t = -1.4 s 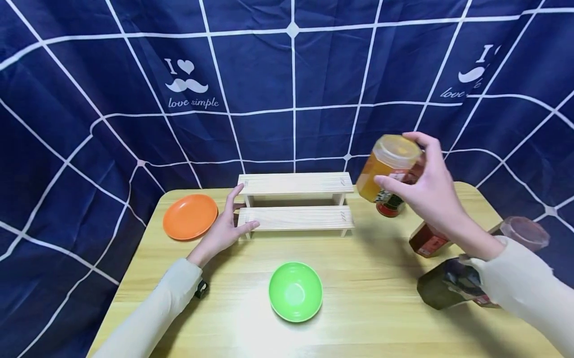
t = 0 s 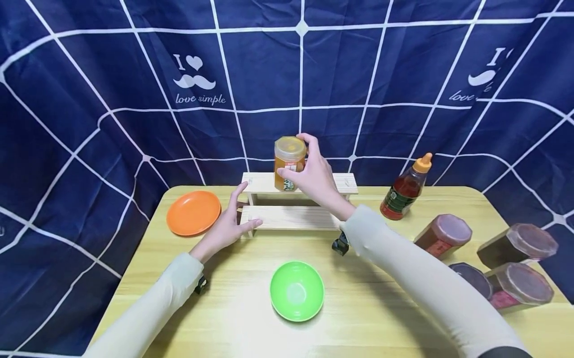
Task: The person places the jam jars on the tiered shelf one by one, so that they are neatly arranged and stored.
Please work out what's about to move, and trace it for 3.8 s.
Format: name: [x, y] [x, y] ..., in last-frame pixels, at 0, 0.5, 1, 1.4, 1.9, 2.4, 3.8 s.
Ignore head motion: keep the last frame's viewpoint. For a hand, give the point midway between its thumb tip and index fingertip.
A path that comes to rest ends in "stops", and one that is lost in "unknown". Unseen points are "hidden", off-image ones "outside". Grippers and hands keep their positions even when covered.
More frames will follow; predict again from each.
right hand: [297, 152] [291, 154] [293, 156] [308, 157] [348, 165] [422, 173] [565, 265]

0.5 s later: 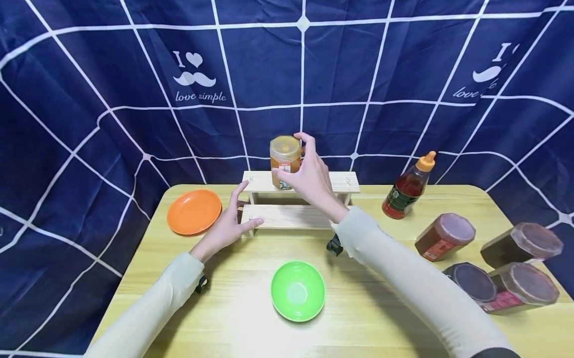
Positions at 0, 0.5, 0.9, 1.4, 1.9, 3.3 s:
right hand: [292, 152] [294, 154] [310, 156] [350, 163] [426, 171] [572, 265]

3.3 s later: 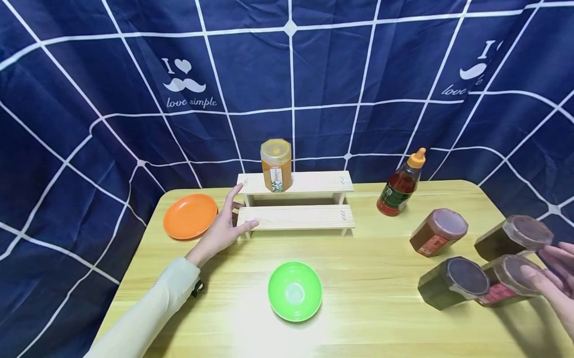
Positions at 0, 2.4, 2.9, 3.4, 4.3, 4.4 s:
dark jam jar with pink label: [508, 280] hidden hidden hidden [395, 166] [386, 165]

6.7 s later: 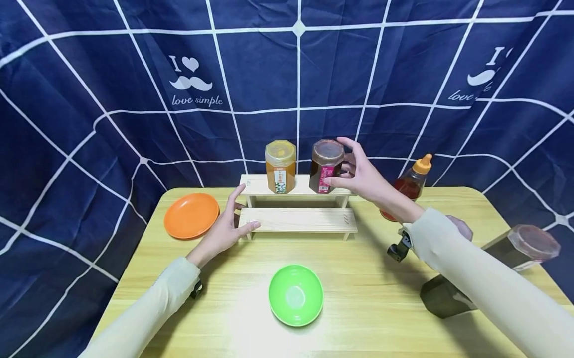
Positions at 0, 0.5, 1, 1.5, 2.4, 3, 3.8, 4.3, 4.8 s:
dark jam jar with green-white label: [448, 295] [448, 295] [448, 295] [448, 295] [448, 295] [463, 292] [451, 289] [420, 277] [392, 250]
right hand: [342, 157] [365, 154] [408, 157] [456, 180] [486, 250] [476, 283] [461, 282] [428, 266] [400, 240]

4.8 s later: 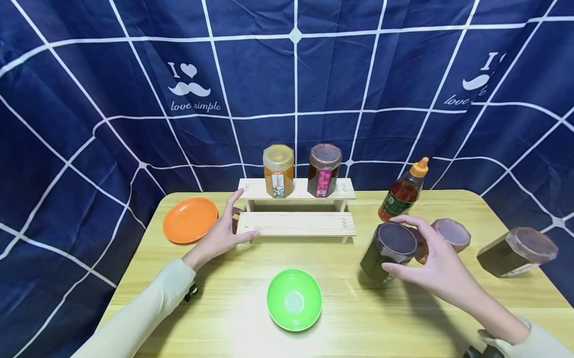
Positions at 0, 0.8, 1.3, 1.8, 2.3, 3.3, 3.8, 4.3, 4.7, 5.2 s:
dark jam jar with green-white label: [388, 254] [326, 221] [293, 214] [274, 214] [269, 213] [264, 209] stops
right hand: [397, 243] [334, 212] [299, 204] [278, 205] [274, 204] [276, 206] [284, 210] [300, 205] [325, 202] [365, 198]

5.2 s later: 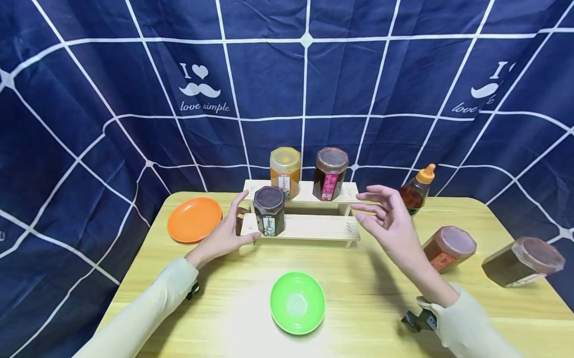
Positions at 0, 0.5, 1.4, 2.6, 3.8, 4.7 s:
red jam jar with red label: [448, 250] [448, 250] [448, 250] [447, 250] [445, 255] [424, 244]
right hand: [371, 203] [414, 206] [480, 225] [465, 247] [462, 248] [441, 237]

